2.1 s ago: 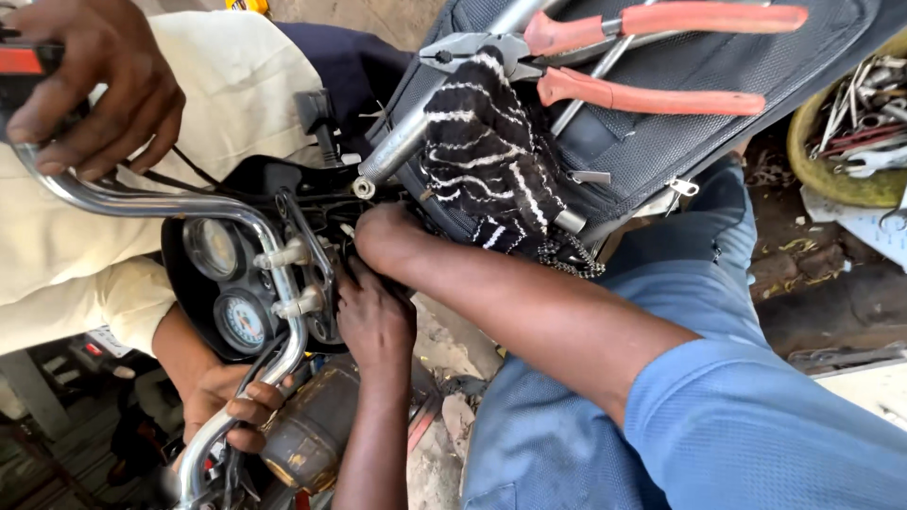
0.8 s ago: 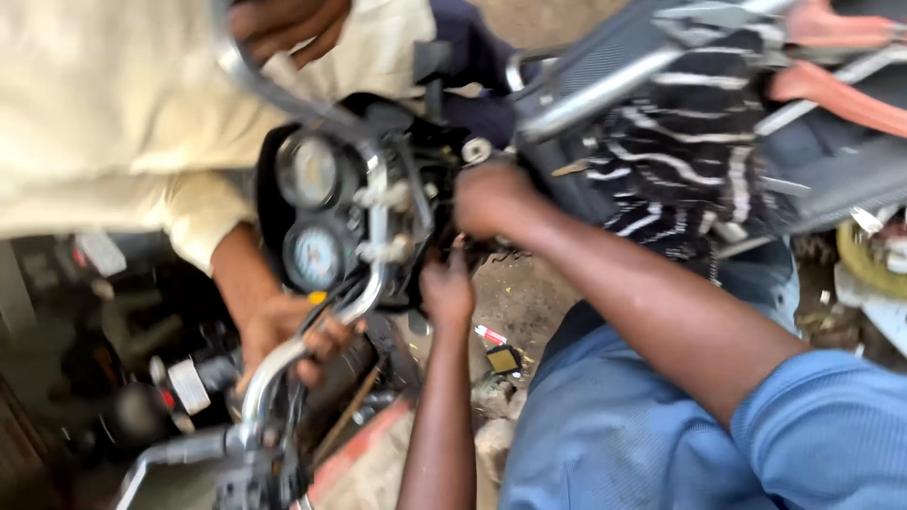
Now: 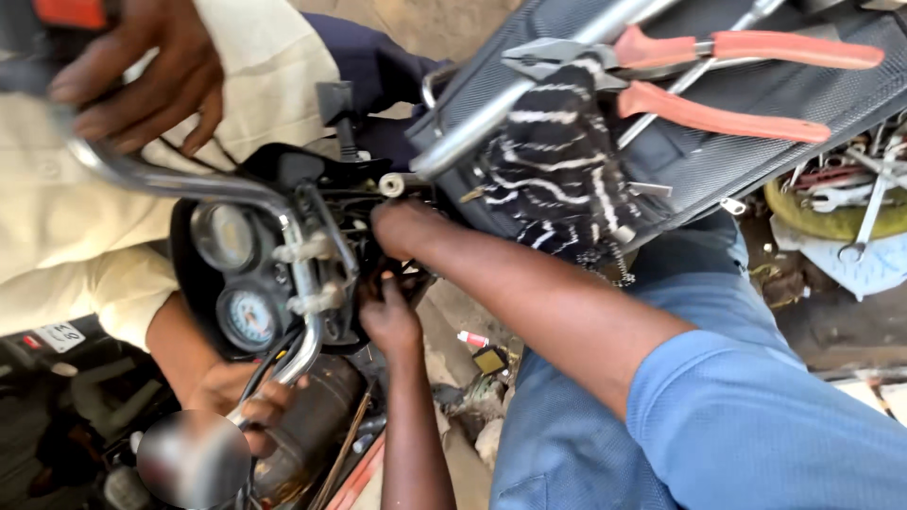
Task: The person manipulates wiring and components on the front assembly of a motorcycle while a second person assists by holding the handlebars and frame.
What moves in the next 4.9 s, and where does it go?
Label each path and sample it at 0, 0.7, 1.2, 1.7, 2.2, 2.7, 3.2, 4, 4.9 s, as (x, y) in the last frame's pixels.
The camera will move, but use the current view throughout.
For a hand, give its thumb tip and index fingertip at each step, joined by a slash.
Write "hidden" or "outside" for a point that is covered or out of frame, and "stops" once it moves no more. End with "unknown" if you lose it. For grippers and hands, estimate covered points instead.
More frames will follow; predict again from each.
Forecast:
black wiring bundle: (361, 238) (356, 230) (356, 228) (364, 234) (384, 240) hidden hidden hidden hidden
left hand: (387, 275)/(382, 263) (387, 267)/(378, 254) (388, 266)/(377, 254) (393, 271)/(385, 260) (406, 269)/(404, 267) (402, 270)/(411, 278) (396, 263)/(411, 275) (407, 279)/(395, 275) (403, 208)/(387, 204)
right hand: (402, 244)/(396, 235) (385, 229)/(383, 227) (388, 226)/(386, 223) (401, 240)/(399, 220) (406, 237)/(408, 227) (382, 258)/(365, 240) (367, 210)/(368, 222) (403, 237)/(375, 248) (360, 244)/(349, 215)

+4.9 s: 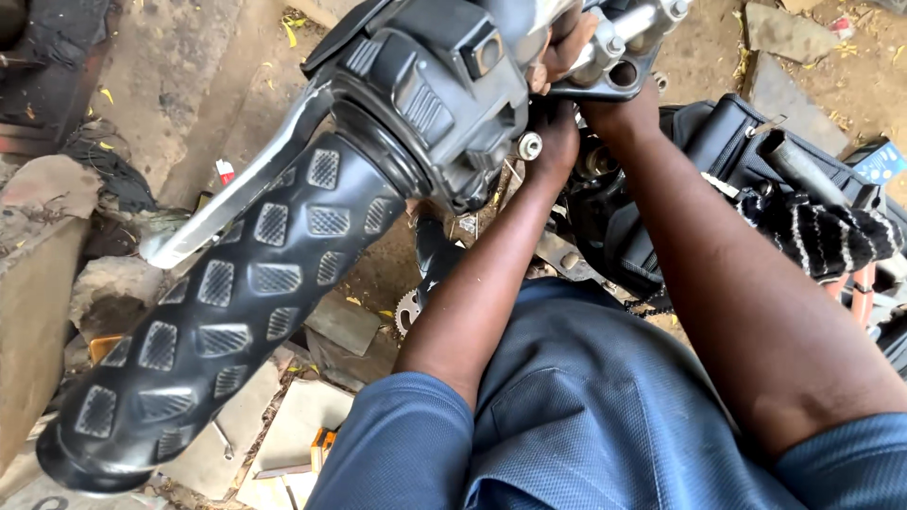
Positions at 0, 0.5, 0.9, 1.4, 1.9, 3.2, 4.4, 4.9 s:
left hand: (563, 109)/(563, 88) (550, 111)/(538, 92) (526, 115)/(542, 103) (573, 120)/(567, 110) (570, 126)/(566, 111) (556, 122)/(541, 105) (566, 134)/(560, 122) (548, 134)/(543, 118)
right hand: (564, 77)/(586, 53) (532, 66)/(543, 30) (533, 60)/(536, 24) (539, 77)/(540, 45) (564, 88)/(565, 67) (570, 109)/(576, 85) (554, 105)/(576, 88) (555, 113)/(561, 112)

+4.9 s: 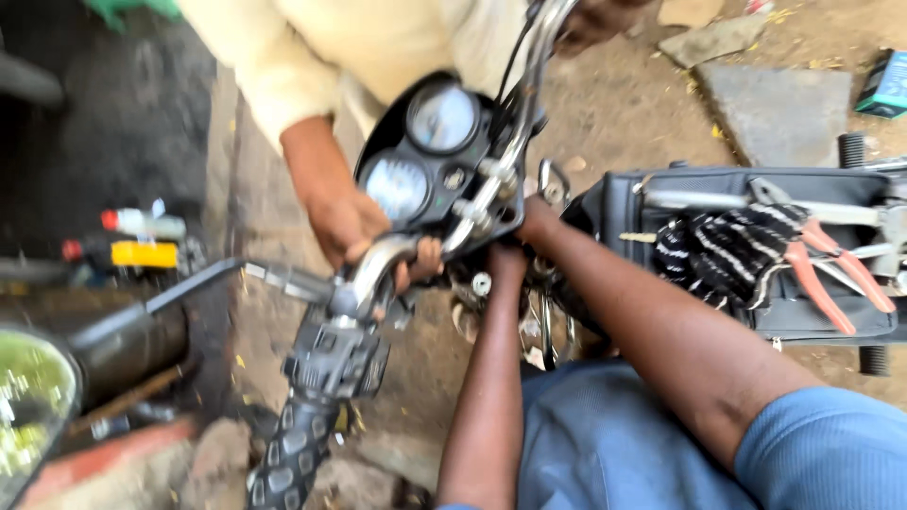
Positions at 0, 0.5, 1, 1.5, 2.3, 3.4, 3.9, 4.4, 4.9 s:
left hand: (503, 228)/(495, 217) (480, 224)/(483, 203) (515, 240)/(501, 227) (530, 247)/(512, 234) (527, 246)/(517, 239) (499, 226)/(496, 222) (507, 228)/(498, 219) (492, 235)/(486, 221) (502, 231)/(495, 221)
right hand: (489, 220)/(499, 212) (501, 231)/(514, 232) (503, 234)/(512, 213) (492, 233)/(490, 212) (491, 226)/(493, 211) (502, 236)/(507, 228) (512, 218)/(525, 220) (500, 238)/(506, 223) (498, 232)/(510, 214)

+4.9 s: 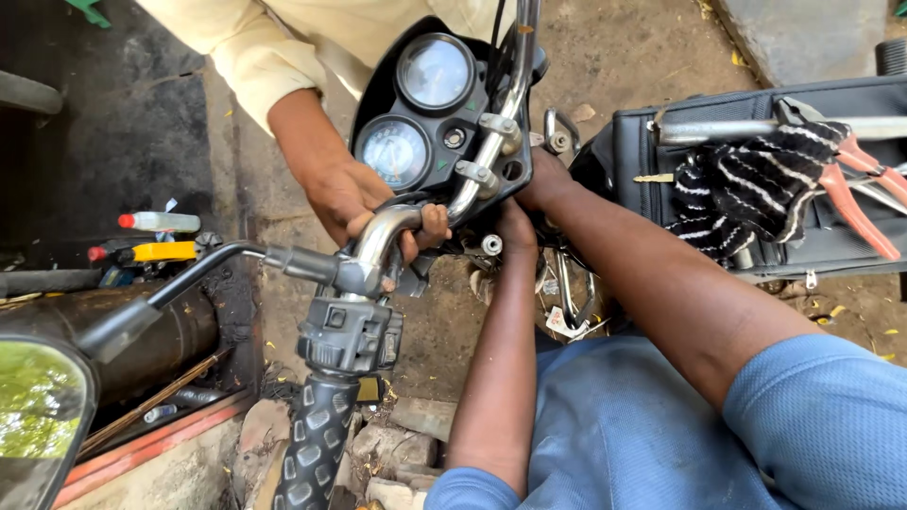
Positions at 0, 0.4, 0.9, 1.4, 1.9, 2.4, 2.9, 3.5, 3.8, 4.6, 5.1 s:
left hand: (499, 185)/(492, 174) (509, 171)/(499, 173) (511, 177)/(502, 183) (509, 175)/(490, 167) (493, 187)/(483, 185) (494, 183)/(498, 181) (489, 198)/(501, 188) (500, 179)/(502, 174) (516, 185)/(503, 179) (520, 160)/(511, 161) (507, 168)/(493, 166)
right hand: (493, 187)/(505, 165) (496, 176)/(508, 174) (492, 178)/(508, 173) (491, 181)/(494, 175) (484, 184)/(489, 177) (506, 199)/(510, 190) (516, 194)/(517, 194) (497, 181)/(500, 180) (497, 180)/(500, 172) (501, 153)/(483, 162) (507, 180)/(502, 178)

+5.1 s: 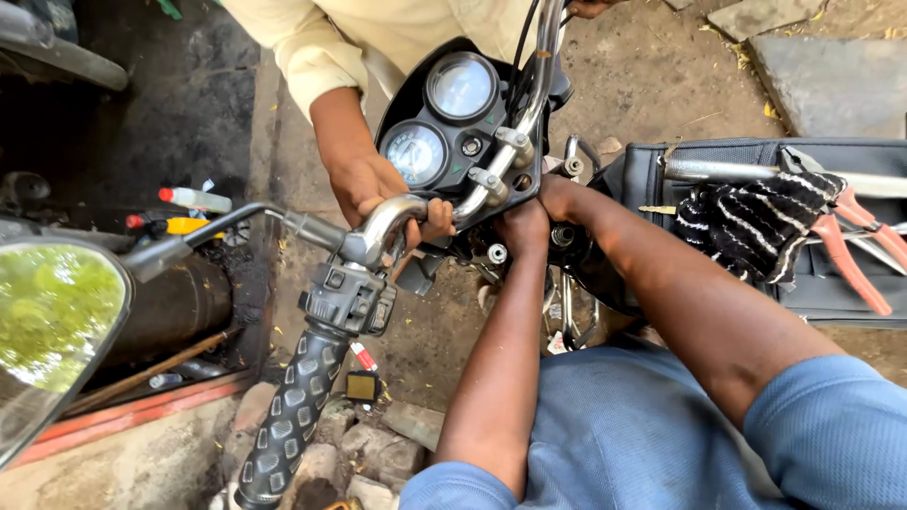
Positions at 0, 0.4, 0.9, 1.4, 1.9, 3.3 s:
left hand: (529, 186)/(515, 183) (527, 194)/(517, 193) (529, 194)/(521, 191) (525, 195)/(514, 193) (518, 205)/(517, 196) (508, 206)/(519, 202)
right hand: (527, 198)/(523, 196) (530, 204)/(540, 203) (543, 193)/(553, 199) (521, 198)/(535, 188) (511, 202)/(526, 181) (509, 198)/(515, 185)

